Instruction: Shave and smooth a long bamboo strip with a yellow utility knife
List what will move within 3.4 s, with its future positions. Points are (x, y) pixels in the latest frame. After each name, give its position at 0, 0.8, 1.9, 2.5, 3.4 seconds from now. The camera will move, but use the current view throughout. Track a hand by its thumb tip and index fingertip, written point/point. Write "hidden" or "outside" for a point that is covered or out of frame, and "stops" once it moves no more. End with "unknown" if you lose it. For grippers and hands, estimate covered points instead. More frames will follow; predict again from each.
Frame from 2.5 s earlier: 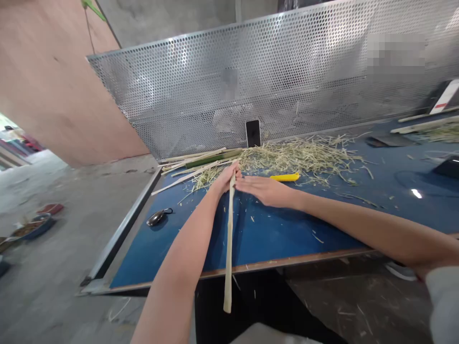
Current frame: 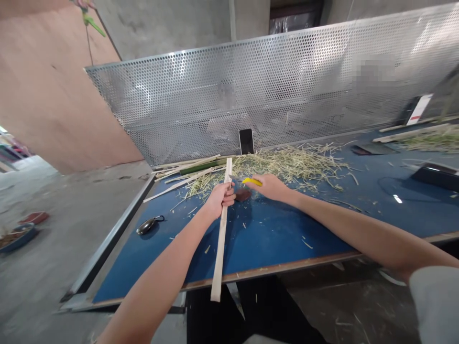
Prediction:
long pale bamboo strip: (223, 225) (223, 231) (226, 231) (226, 232) (225, 237)
left hand: (234, 184)/(233, 184) (238, 190)/(235, 190) (242, 189)/(240, 193) (239, 187)/(241, 191) (245, 192)/(242, 197)
right hand: (245, 183)/(258, 187) (255, 178)/(257, 179) (251, 179)/(258, 187) (254, 179)/(258, 187) (258, 174)/(261, 182)

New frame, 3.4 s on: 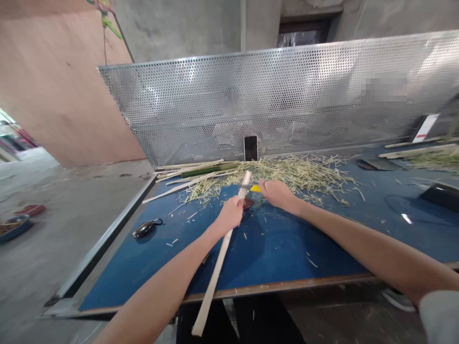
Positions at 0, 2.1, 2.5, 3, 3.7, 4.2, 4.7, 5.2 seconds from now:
long pale bamboo strip: (224, 247) (223, 241) (223, 243) (224, 241) (225, 240) (222, 237) (222, 236) (221, 234)
yellow utility knife: (257, 189) (254, 192) (253, 193) (255, 193) (256, 193) (261, 185) (285, 162) (273, 175)
left hand: (248, 200)/(245, 205) (240, 194)/(243, 198) (243, 194)/(244, 199) (243, 196)/(245, 199) (244, 194)/(243, 198) (246, 192)/(243, 199) (252, 199)/(251, 206) (237, 195)/(241, 197)
right hand: (262, 182)/(264, 191) (255, 185)/(261, 196) (254, 186)/(261, 196) (254, 186)/(262, 197) (256, 186)/(263, 197) (263, 178)/(267, 188) (286, 159)/(287, 171) (276, 168)/(278, 183)

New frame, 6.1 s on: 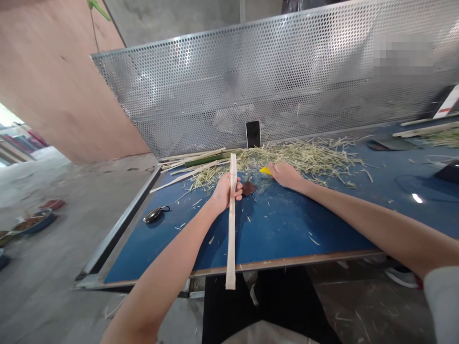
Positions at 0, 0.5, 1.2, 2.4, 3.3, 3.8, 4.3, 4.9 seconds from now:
long pale bamboo strip: (232, 218) (231, 219) (225, 220) (224, 224) (226, 227) (228, 229) (221, 227) (221, 228)
left hand: (235, 175)/(238, 178) (236, 175)/(237, 181) (237, 175)/(240, 181) (251, 185)/(248, 185) (242, 182)/(235, 179) (244, 182)/(246, 183) (252, 183)/(249, 187) (255, 184)/(251, 189)

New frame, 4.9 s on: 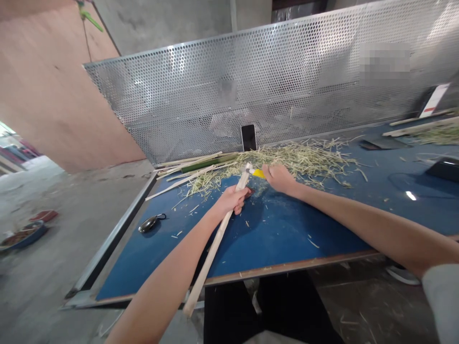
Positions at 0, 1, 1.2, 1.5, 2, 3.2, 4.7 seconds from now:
long pale bamboo strip: (219, 235) (220, 233) (221, 235) (222, 236) (219, 231) (229, 233) (228, 246)
yellow utility knife: (260, 174) (258, 173) (254, 179) (255, 181) (266, 159) (263, 173) (263, 174)
left hand: (253, 188)/(248, 194) (249, 181)/(245, 187) (250, 182)/(242, 189) (248, 181)/(244, 190) (256, 188)/(253, 197) (236, 182)/(230, 183) (240, 179)/(238, 198)
right hand: (261, 169)/(267, 181) (261, 166)/(265, 179) (256, 174)/(261, 183) (256, 175)/(262, 185) (272, 155)/(275, 166) (265, 166)/(271, 179) (264, 167)/(270, 180)

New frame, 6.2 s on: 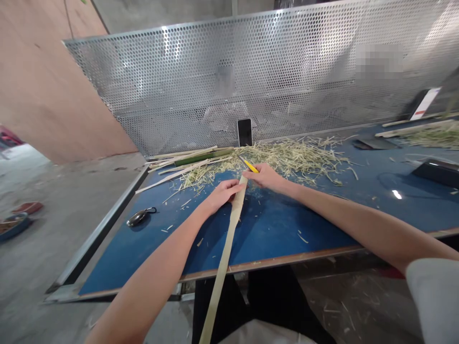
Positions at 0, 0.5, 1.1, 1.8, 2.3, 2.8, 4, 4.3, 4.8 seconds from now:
long pale bamboo strip: (228, 246) (230, 227) (215, 217) stops
yellow utility knife: (252, 167) (263, 159) (251, 177) (253, 171) (252, 172) (247, 176) (256, 166) stops
left hand: (248, 185)/(242, 193) (248, 189)/(244, 192) (238, 180)/(236, 184) (238, 182)/(237, 184) (242, 177)/(239, 182) (239, 177)/(237, 181) (242, 177)/(242, 184) stops
right hand: (241, 173)/(251, 177) (253, 159)/(257, 160) (241, 178)/(253, 182) (243, 172)/(257, 178) (243, 172)/(255, 177) (241, 180)/(245, 182) (248, 166)/(261, 173) stops

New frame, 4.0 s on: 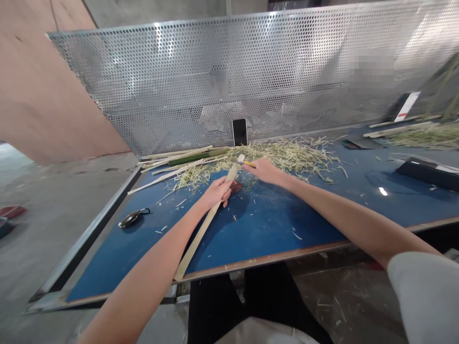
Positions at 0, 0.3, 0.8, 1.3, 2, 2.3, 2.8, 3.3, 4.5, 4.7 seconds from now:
long pale bamboo strip: (212, 214) (212, 214) (211, 216) (211, 217) (218, 217) (230, 224) (227, 204) (224, 211) stops
yellow utility knife: (250, 165) (254, 163) (253, 164) (254, 163) (258, 159) (258, 172) (253, 176) (256, 184) (255, 168) (256, 172)
left hand: (236, 176)/(236, 184) (239, 177)/(239, 184) (238, 177)/(239, 184) (240, 187)/(239, 185) (242, 184)/(242, 181) (248, 189)/(244, 189) (236, 187)/(239, 196) (235, 186)/(238, 195) stops
right hand: (242, 166)/(256, 172) (246, 165)/(256, 171) (244, 166)/(256, 172) (246, 166)/(258, 172) (251, 157)/(260, 167) (248, 159)/(252, 170) (251, 173)/(255, 185) (251, 187)/(250, 186) (248, 170)/(253, 177) (249, 174)/(250, 178)

